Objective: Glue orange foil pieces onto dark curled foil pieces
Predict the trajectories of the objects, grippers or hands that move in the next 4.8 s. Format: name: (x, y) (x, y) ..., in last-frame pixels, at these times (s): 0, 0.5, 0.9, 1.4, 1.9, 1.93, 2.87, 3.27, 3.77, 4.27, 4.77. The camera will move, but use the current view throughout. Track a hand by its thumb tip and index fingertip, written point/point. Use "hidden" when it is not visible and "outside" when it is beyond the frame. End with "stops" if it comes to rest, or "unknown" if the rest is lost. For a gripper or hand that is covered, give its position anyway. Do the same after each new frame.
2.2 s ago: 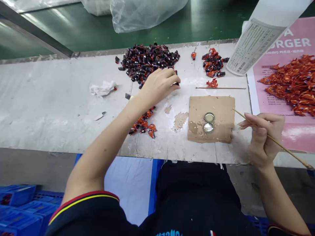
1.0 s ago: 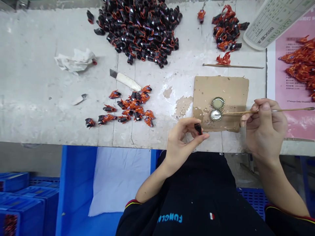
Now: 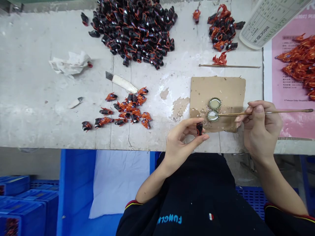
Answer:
thin wooden glue stick: (266, 113) (267, 118) (266, 122) (262, 123) (261, 122) (261, 122) (268, 164) (257, 123) (254, 125) stops
dark curled foil piece: (199, 128) (209, 127) (208, 128) (209, 131) stops
left hand: (211, 138)/(206, 122) (221, 139)/(214, 121) (219, 139)/(214, 123) (220, 140)/(215, 126) (219, 140)/(213, 126) (219, 140)/(213, 127) (212, 136)/(214, 128) (218, 140)/(214, 128) (220, 140)/(213, 127) (218, 141)/(213, 128) (217, 139)/(211, 126)
right hand: (257, 105)/(249, 105) (262, 112)/(249, 113) (251, 117)/(240, 120) (253, 119)/(241, 121) (252, 119)/(242, 121) (252, 119)/(242, 122) (229, 143)/(227, 143) (254, 117)/(242, 123) (249, 119)/(238, 124) (249, 119)/(238, 124) (247, 119)/(237, 126)

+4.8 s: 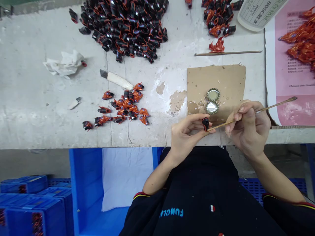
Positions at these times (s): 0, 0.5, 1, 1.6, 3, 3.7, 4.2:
thin wooden glue stick: (253, 113) (262, 115) outside (304, 151) (264, 145) (264, 141) (259, 146)
dark curled foil piece: (206, 123) (205, 122) (202, 120) (223, 123) (232, 133) (229, 135) (229, 138)
orange foil piece: hidden hidden hidden (280, 120) (234, 132) (235, 136) (236, 138)
left hand: (217, 131)/(209, 118) (217, 131)/(208, 118) (209, 127)/(204, 116) (234, 130)/(228, 115) (247, 145)/(245, 133) (244, 143)/(251, 139) (246, 153)/(234, 139)
right hand: (246, 108)/(237, 115) (265, 109)/(250, 116) outside (287, 121)/(281, 125) (236, 130)/(234, 136) (236, 131)/(237, 135) (233, 139)/(227, 134)

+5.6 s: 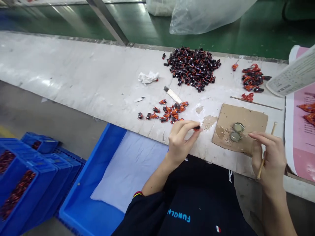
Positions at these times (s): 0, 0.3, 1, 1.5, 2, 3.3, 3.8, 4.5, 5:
thin wooden glue stick: (266, 151) (292, 157) (279, 152) (283, 142) (279, 142) (282, 142) (274, 146) (279, 150) (277, 149)
dark curled foil piece: hidden hidden (216, 120) (216, 139) (227, 139) (232, 142) stops
left hand: (197, 128)/(198, 124) (181, 101)/(185, 98) (216, 123)/(222, 117) (221, 147)/(219, 134) (233, 150)/(229, 137) (239, 151)/(236, 138) (240, 154)/(237, 140) (238, 153)/(233, 140) (237, 153)/(235, 139)
right hand: (254, 144)/(249, 135) (275, 143)/(270, 130) (254, 142)/(252, 134) (282, 133)/(272, 132) (281, 133)/(273, 133) (285, 134)/(278, 133) (271, 140)/(264, 140) (272, 143)/(265, 143) (270, 144)/(263, 142)

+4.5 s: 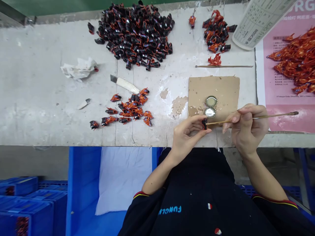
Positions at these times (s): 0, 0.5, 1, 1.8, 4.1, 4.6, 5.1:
thin wooden glue stick: (252, 118) (250, 118) (249, 118) (248, 119) (246, 135) (243, 135) (254, 144)
dark curled foil piece: (205, 123) (204, 122) (203, 122) (202, 122) hidden hidden (214, 114)
right hand: (244, 112)/(238, 114) (242, 113)/(234, 113) (241, 114)/(235, 113) (245, 116)/(237, 115) (227, 127)/(225, 123) (222, 127)/(221, 121) (236, 131)/(230, 128)

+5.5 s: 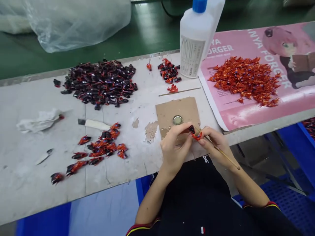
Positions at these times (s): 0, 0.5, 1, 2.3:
thin wooden glue stick: (217, 148) (220, 146) (216, 146) (230, 185)
dark curled foil piece: (192, 129) (198, 134) (196, 137) (210, 185)
orange foil piece: (198, 136) (201, 134) (198, 138) (216, 183)
left hand: (192, 133)/(192, 124) (196, 139)/(203, 132) (203, 140)/(201, 133) (225, 196)/(210, 184)
right hand: (197, 141)/(197, 143) (199, 136)/(200, 139) (198, 140)/(197, 140) (212, 194)/(201, 178)

